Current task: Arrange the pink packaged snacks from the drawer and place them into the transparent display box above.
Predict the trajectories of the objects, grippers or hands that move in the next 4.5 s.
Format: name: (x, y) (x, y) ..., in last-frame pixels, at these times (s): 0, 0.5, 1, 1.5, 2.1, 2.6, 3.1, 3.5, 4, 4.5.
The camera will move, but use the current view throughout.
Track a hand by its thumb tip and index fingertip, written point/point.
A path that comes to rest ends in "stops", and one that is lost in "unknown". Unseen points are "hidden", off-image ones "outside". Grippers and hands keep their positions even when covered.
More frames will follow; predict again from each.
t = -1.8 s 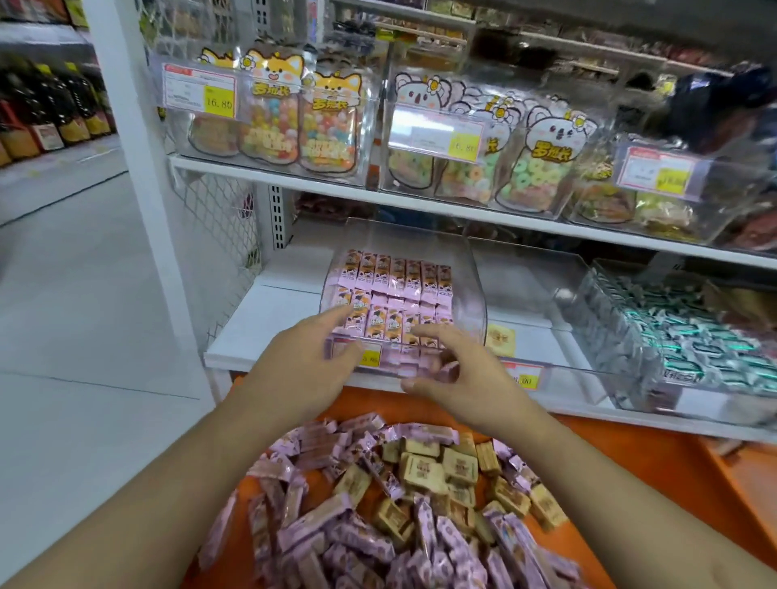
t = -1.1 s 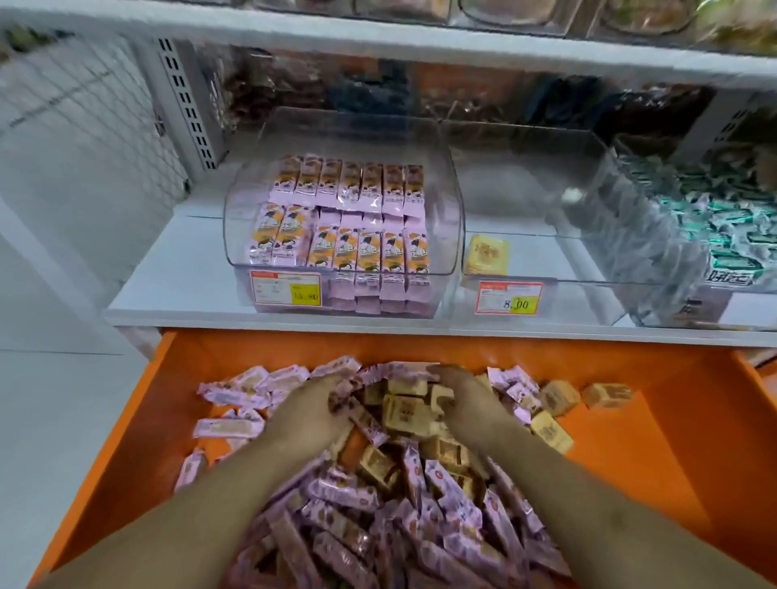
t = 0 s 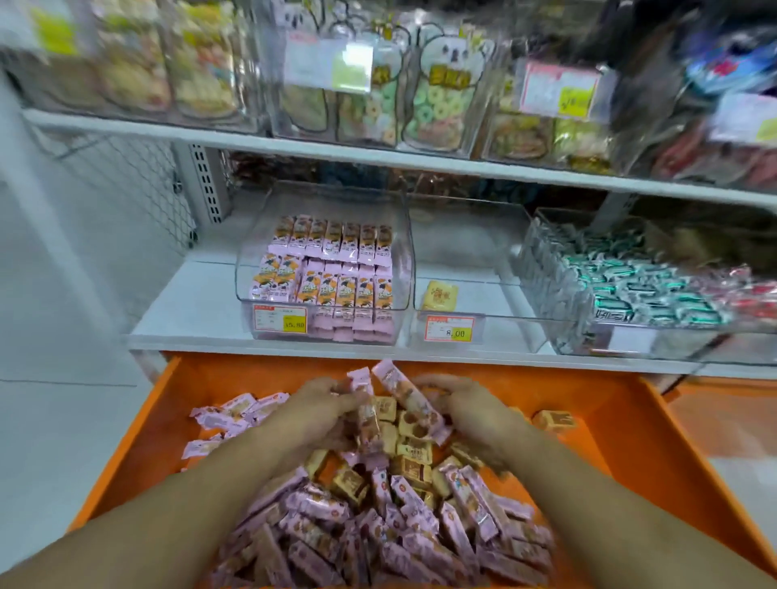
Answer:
pink wrapped snack bar: (365, 417) (375, 375) (347, 326) (370, 357) (358, 348) (342, 333) (316, 268) (304, 278) stops
pink wrapped snack bar: (410, 400) (419, 367) (400, 359) (400, 361) (389, 349) (371, 336) (339, 268) (324, 277) stops
left hand: (369, 396)/(361, 394) (376, 360)/(368, 357) (351, 319)/(346, 308) (389, 374)/(381, 342) (384, 366)/(373, 345) (367, 359)/(359, 343) (273, 282)/(283, 256) (291, 309)/(285, 273) (294, 328)/(291, 284) (314, 466)/(319, 433)
right hand: (435, 404)/(410, 394) (431, 401)/(409, 364) (414, 331)/(422, 317) (402, 313)/(398, 309) (390, 316)/(402, 274) (331, 386)/(348, 274) (306, 292)/(327, 228) (302, 302)/(311, 249) (318, 296)/(335, 235) (381, 458)/(382, 426)

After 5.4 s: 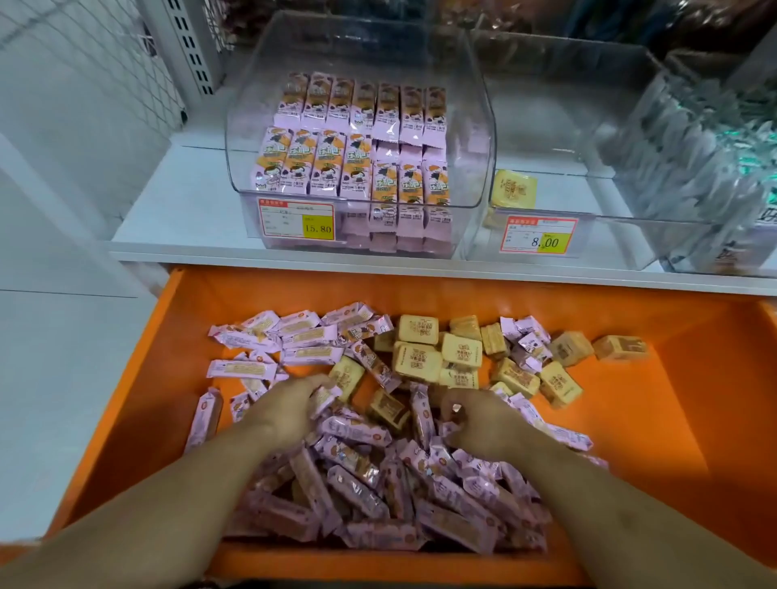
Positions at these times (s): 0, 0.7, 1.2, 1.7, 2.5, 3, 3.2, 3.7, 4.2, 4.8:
pink wrapped snack bar: (323, 400) (437, 340) (431, 302) (403, 263) (397, 146) (383, 145) (381, 152) (382, 155) (385, 168) (385, 168)
pink wrapped snack bar: (450, 425) (509, 338) (479, 300) (453, 256) (436, 136) (410, 148) (407, 155) (408, 161) (415, 170) (415, 170)
left hand: (308, 425)/(336, 382) (463, 360)/(483, 283) (480, 293)/(487, 256) (451, 252)/(444, 230) (367, 102)/(368, 98) (382, 165)/(388, 127) (382, 178)/(386, 140) (390, 193)/(387, 146) (435, 290)/(437, 248) (375, 448)/(384, 402)
right hand: (452, 437)/(448, 421) (525, 280)/(540, 261) (513, 241)/(506, 227) (439, 261)/(451, 124) (381, 192)/(410, 60) (376, 183)/(391, 96) (387, 190)/(397, 104) (396, 183)/(396, 165) (470, 246)/(468, 247) (447, 462)/(444, 434)

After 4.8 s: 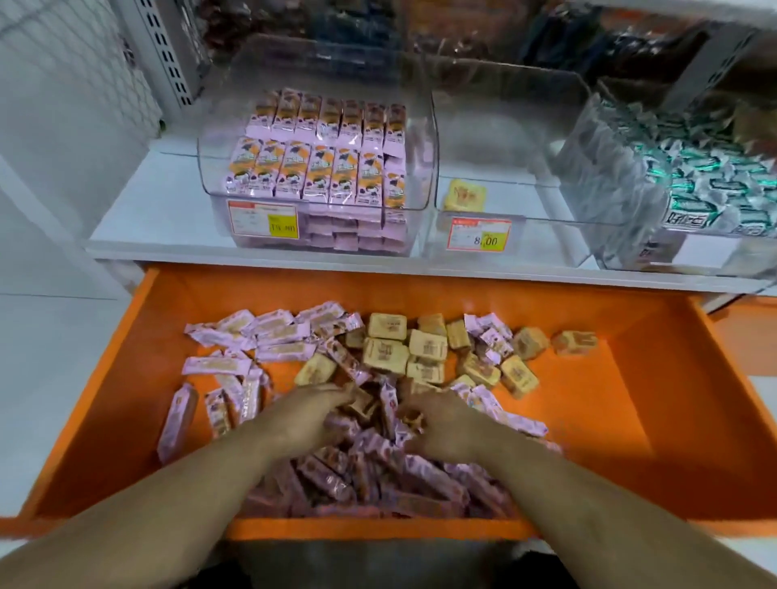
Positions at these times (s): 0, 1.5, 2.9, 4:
pink wrapped snack bar: hidden (390, 322) (394, 165) (399, 179)
left hand: (342, 435)/(353, 393) (405, 364)/(379, 316) (404, 190)/(403, 141) (401, 238)/(405, 208)
right hand: (407, 444)/(407, 420) (399, 321)/(400, 302) (435, 160)/(438, 104) (474, 247)/(477, 218)

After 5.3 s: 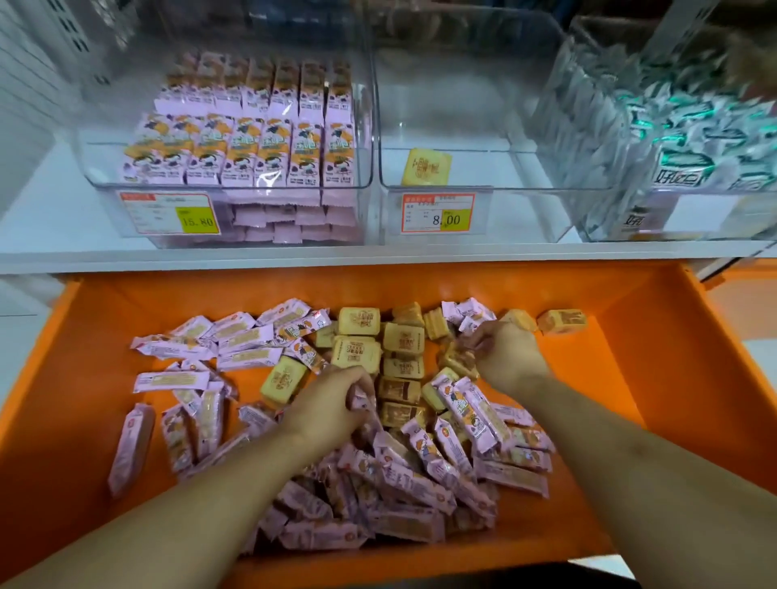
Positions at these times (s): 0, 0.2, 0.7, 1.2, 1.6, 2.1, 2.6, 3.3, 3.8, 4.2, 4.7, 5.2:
pink wrapped snack bar: (364, 404) (363, 379) (330, 319) (297, 280) (343, 295) (302, 256) (287, 257) (231, 250) (162, 62) (168, 69) (157, 59) (162, 61)
pink wrapped snack bar: (474, 341) (456, 340) (437, 325) (405, 302) (422, 290) (403, 201) (328, 238) (285, 238) (198, 48) (191, 54) (184, 47) (192, 61)
left hand: (368, 415)/(371, 395) (377, 384)/(371, 357) (370, 263)/(312, 288) (343, 182)/(304, 210) (365, 315)/(366, 273) (323, 228)/(316, 236) (326, 243)/(324, 232) (283, 233)/(262, 244) (89, 84)/outside (82, 101)/outside (88, 101)/(10, 2) (72, 165)/(56, 83)
right hand: (492, 349)/(470, 351) (471, 346)/(464, 340) (469, 317)/(441, 269) (452, 296)/(422, 267) (478, 272)/(426, 237) (418, 227)/(450, 188) (329, 300)/(334, 232) (216, 324)/(202, 139) (135, 78)/(168, 6) (167, 85)/(163, 38) (135, 69)/(178, 6) (266, 187)/(298, 98)

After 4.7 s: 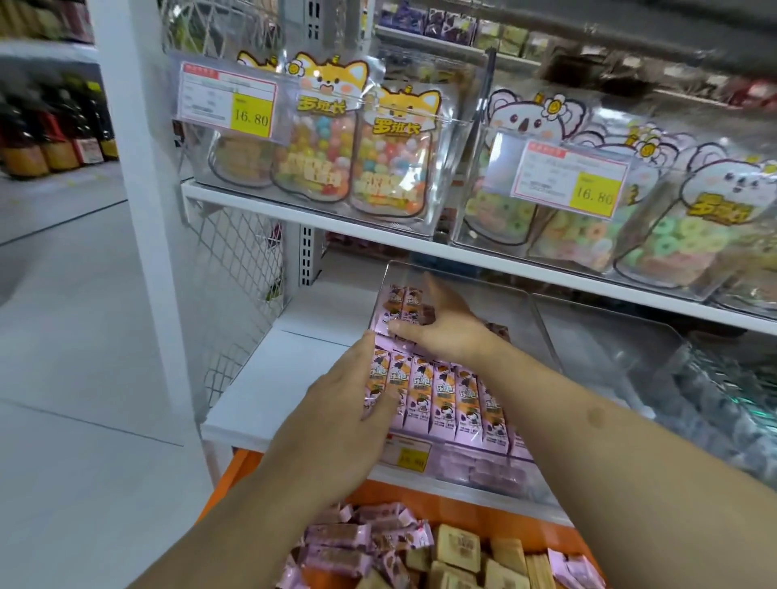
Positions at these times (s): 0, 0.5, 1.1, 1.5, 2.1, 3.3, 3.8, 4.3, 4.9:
pink wrapped snack bar: hidden hidden hidden (403, 526) (399, 539) outside (539, 586) (533, 579) (543, 577)
pink wrapped snack bar: hidden hidden hidden (414, 546) (421, 567) outside outside (581, 586) (578, 571)
left hand: (400, 381)/(374, 314) (434, 468)/(412, 389) outside/(409, 557) (401, 550)/(399, 498) (396, 560)/(401, 527) outside/(584, 580) outside/(555, 518) outside/(564, 554) (619, 558)/(559, 539)
right hand: (387, 326)/(415, 284) (526, 486)/(546, 412) outside/(463, 567) (409, 559)/(422, 517) (429, 572)/(426, 556) (613, 583)/(607, 554) (617, 563)/(624, 475) outside/(588, 515) outside/(563, 506)

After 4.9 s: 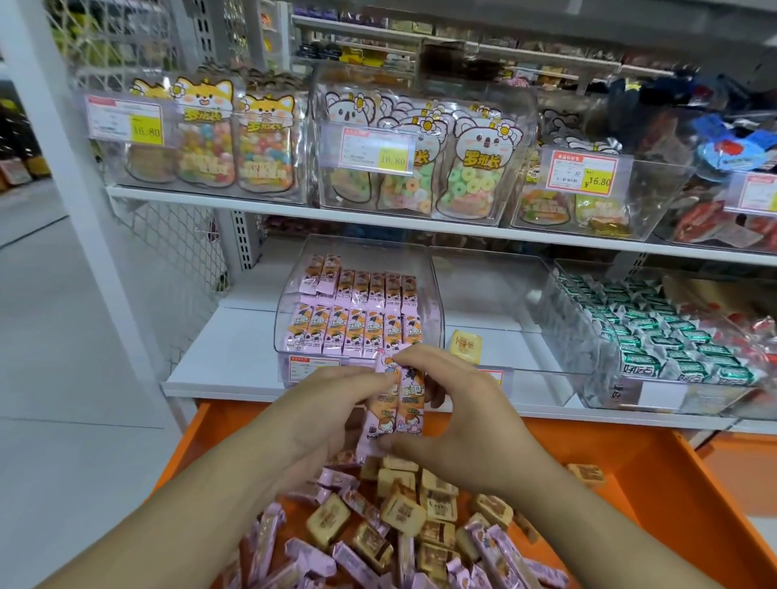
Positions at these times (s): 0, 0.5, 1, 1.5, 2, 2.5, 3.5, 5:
pink wrapped snack bar: (381, 404) (350, 312) (342, 276) stops
pink wrapped snack bar: (410, 402) (374, 310) (359, 276) stops
pink wrapped snack bar: hidden hidden hidden hidden hidden (270, 524) (306, 506) (402, 407)
pink wrapped snack bar: hidden hidden hidden hidden hidden (356, 504) (353, 481) (431, 402)
left hand: (411, 376)/(400, 388) (320, 308)/(300, 262) (307, 314)/(278, 268) (308, 317)/(285, 271) (318, 407)/(307, 355) (295, 530)/(289, 485) (300, 507)/(305, 470) (431, 387)/(412, 347)
right hand: (379, 446)/(391, 361) (345, 329)/(361, 280) (340, 289)/(347, 254) (342, 290)/(355, 259) (346, 416)/(353, 378) (354, 523)/(360, 483) (351, 491)/(348, 442) (409, 459)/(413, 340)

